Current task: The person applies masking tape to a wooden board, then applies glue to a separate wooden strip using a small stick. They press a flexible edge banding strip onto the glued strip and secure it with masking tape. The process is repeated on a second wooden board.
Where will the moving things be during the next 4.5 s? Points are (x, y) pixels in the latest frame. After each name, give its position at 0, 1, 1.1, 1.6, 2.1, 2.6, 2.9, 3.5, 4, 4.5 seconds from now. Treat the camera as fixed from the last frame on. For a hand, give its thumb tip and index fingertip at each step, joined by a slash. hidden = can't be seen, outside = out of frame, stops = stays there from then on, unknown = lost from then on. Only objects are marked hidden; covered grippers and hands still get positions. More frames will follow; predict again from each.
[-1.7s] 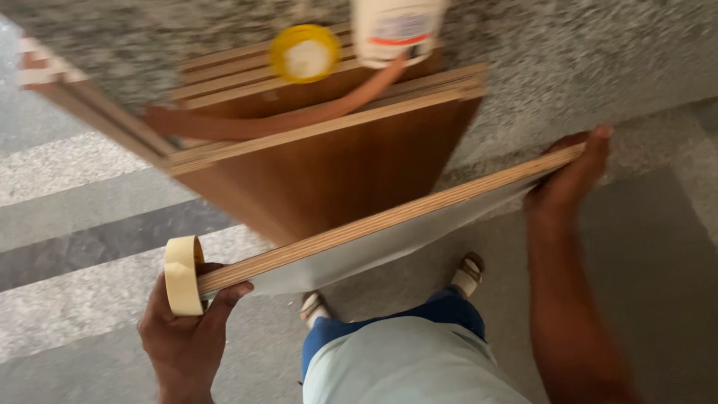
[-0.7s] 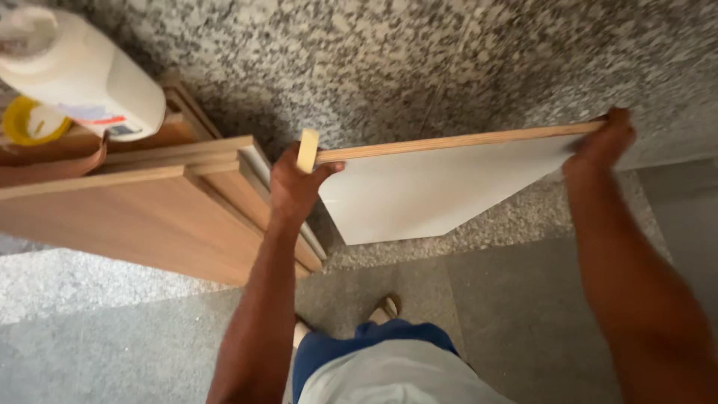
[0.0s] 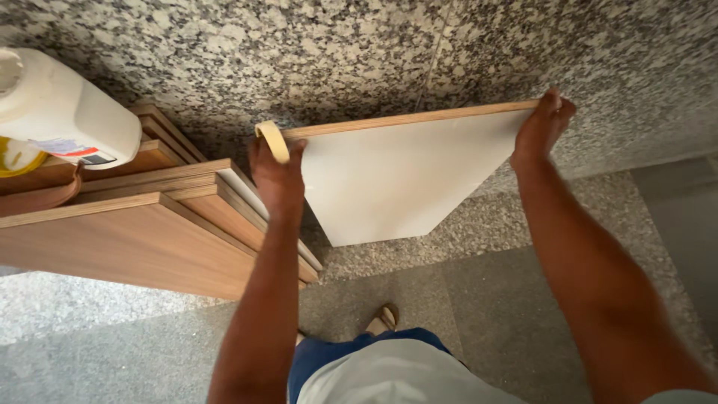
white-faced plywood board: (398, 174) (388, 157) (379, 156) stops
masking tape roll: (271, 141) (275, 129) (272, 135) outside outside outside outside stops
flat wooden glue stick: hidden outside outside outside outside outside outside outside (7, 122) outside
left hand: (309, 128)/(271, 114) (309, 118)/(285, 117) (310, 126)/(287, 121) outside (28, 181)/(24, 160) outside (28, 91)/(25, 72) outside outside outside
right hand: (563, 71)/(562, 77) (526, 50)/(564, 54) (514, 62)/(557, 61) (384, 185)/(381, 182) (336, 212)/(334, 215) (231, 205)/(253, 182) (157, 157)/(181, 86) (163, 155)/(189, 95) stops

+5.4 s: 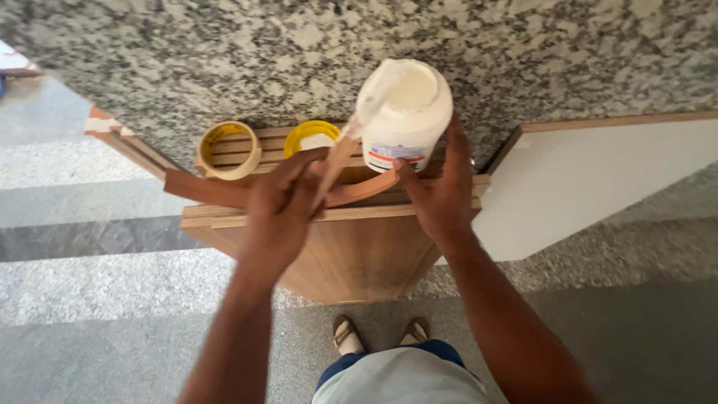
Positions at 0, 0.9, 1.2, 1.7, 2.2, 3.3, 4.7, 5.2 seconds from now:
flat wooden glue stick: (355, 128) (238, 233) (246, 230) (290, 250) (326, 250) (198, 298) (308, 319) (305, 296)
brown laminated plywood board: (348, 252) (348, 252) (348, 252) (348, 252) (343, 254) (354, 295) stops
left hand: (318, 168)/(331, 157) (260, 268)/(238, 259) (268, 260)/(244, 255) (302, 293)/(282, 281) (327, 306)/(311, 289) (206, 353)/(196, 332) (311, 371)/(304, 347) (306, 347)/(298, 324)
right hand: (397, 163)/(449, 110) (431, 220)/(455, 186) (441, 225)/(466, 191) (443, 230)/(466, 196) (431, 226)/(450, 195) (460, 279)/(476, 271) (439, 268)/(453, 256) (435, 274)/(450, 265)

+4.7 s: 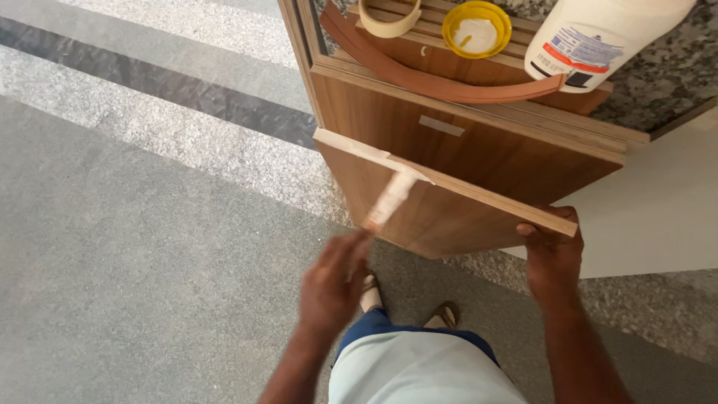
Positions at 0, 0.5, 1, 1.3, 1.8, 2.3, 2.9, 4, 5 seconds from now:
flat wooden glue stick: (386, 205) (393, 181) (389, 199) (398, 186) (450, 234) (478, 212) (459, 219) (506, 239) (459, 208)
brown laminated plywood board: (426, 211) (422, 212) (421, 213) (422, 213) (407, 207) (402, 205) (399, 203) (391, 200) (393, 197)
left hand: (367, 252)/(370, 230) (373, 229)/(372, 208) (367, 252)/(364, 231) (381, 239)/(377, 214) (417, 279)/(418, 256) (442, 269)/(444, 245) (448, 284)/(439, 252) (479, 288)/(475, 261) (426, 251)/(423, 221)
right hand: (520, 224)/(539, 220) (513, 228)/(532, 227) (514, 230)/(531, 224) (508, 230)/(526, 225) (507, 232)/(525, 224) (502, 231)/(517, 220) (489, 233)/(499, 218) (483, 232)/(487, 218) (479, 232)/(489, 212)

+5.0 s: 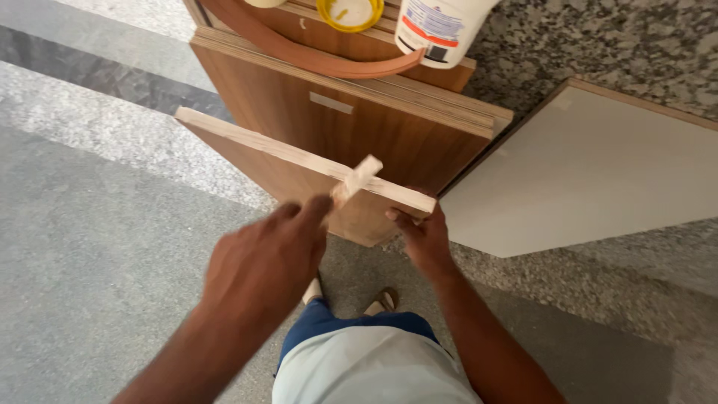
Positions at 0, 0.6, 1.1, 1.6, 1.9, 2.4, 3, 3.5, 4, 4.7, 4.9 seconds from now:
flat wooden glue stick: (350, 185) (438, 223) (414, 115) outside stops
brown laminated plywood board: (309, 182) (319, 191) (323, 199) (324, 195) (327, 187) (320, 178) (310, 171) (311, 171) (323, 175) (336, 180) (339, 180)
left hand: (314, 228)/(316, 200) (386, 257)/(391, 227) unknown
right hand: (390, 213)/(402, 194) (394, 213)/(406, 195) (386, 216)/(399, 197) (393, 212)/(406, 197) (399, 205)/(410, 192) (411, 198)/(408, 187) (402, 196)/(395, 182) (406, 206)/(398, 181) (396, 197)/(399, 181) (414, 195)/(418, 179) (415, 193)/(420, 181)

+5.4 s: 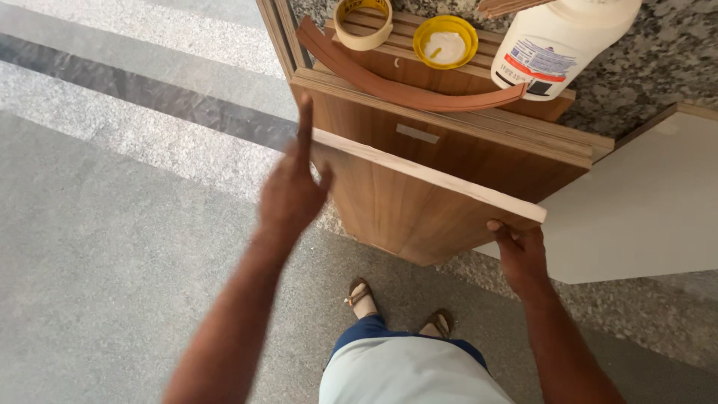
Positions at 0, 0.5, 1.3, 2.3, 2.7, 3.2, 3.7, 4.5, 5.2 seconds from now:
brown laminated plywood board: (409, 208) (410, 205) (396, 202) (398, 209) (402, 208) (407, 210) (404, 218) (395, 206) (398, 207)
orange-brown edge banding strip: (398, 93) (398, 93) (398, 93) (398, 93) (398, 93) (398, 93) (410, 99) (457, 218) (429, 285)
left hand: (322, 171)/(304, 114) (332, 179)/(304, 132) (442, 190)/(430, 152) (514, 302)/(510, 265) (386, 211)/(376, 177) (317, 122)/(306, 89) (322, 29)/outside (309, 81)/(331, 61) (340, 154)/(356, 152)
right hand: (490, 221)/(497, 207) (491, 222)/(490, 208) (485, 225)/(484, 213) (479, 232)/(482, 217) (484, 229)/(485, 218) (496, 233)/(508, 215) (500, 248)/(526, 217) (589, 275)/(605, 208) (660, 332)/(586, 261)

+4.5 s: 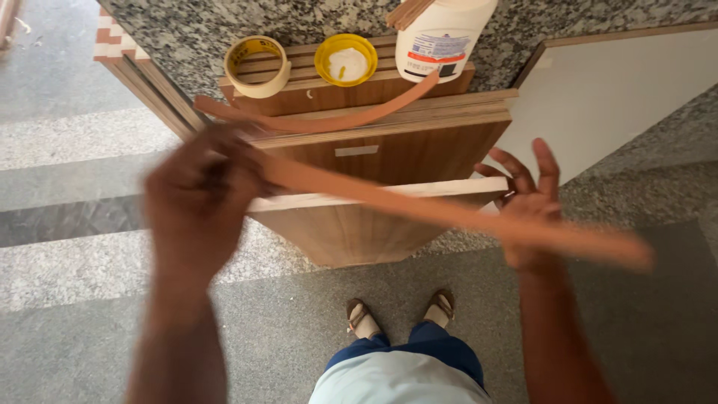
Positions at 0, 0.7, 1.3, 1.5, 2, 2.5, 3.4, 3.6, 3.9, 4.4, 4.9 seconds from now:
brown laminated plywood board: (365, 224) (367, 223) (369, 221) (370, 222) (364, 225) (365, 226) (365, 226) (366, 228) (366, 227) (371, 228) (387, 219)
orange-brown edge banding strip: (443, 213) (436, 281) (434, 241) (435, 255) (399, 193) (381, 198) (379, 193) (380, 196) (381, 193) (391, 195) (397, 191)
left hand: (238, 148)/(253, 120) (293, 202)/(307, 192) (280, 213)/(291, 206) (293, 238)/(298, 220) (260, 211)/(260, 211) (248, 206)/(243, 204) (246, 199)/(243, 202) (259, 207)/(249, 190) (270, 218)/(272, 205) (295, 227)/(295, 203) (368, 252)/(356, 193)
right hand: (555, 205)/(534, 145) (622, 223)/(544, 195) (568, 204)/(543, 207) (576, 206)/(547, 200) (525, 177)/(530, 164) (505, 186)/(522, 176) (507, 174)/(514, 180) (508, 178)/(518, 171) (498, 190)/(496, 173) (504, 197)/(503, 177) (509, 193)/(508, 173)

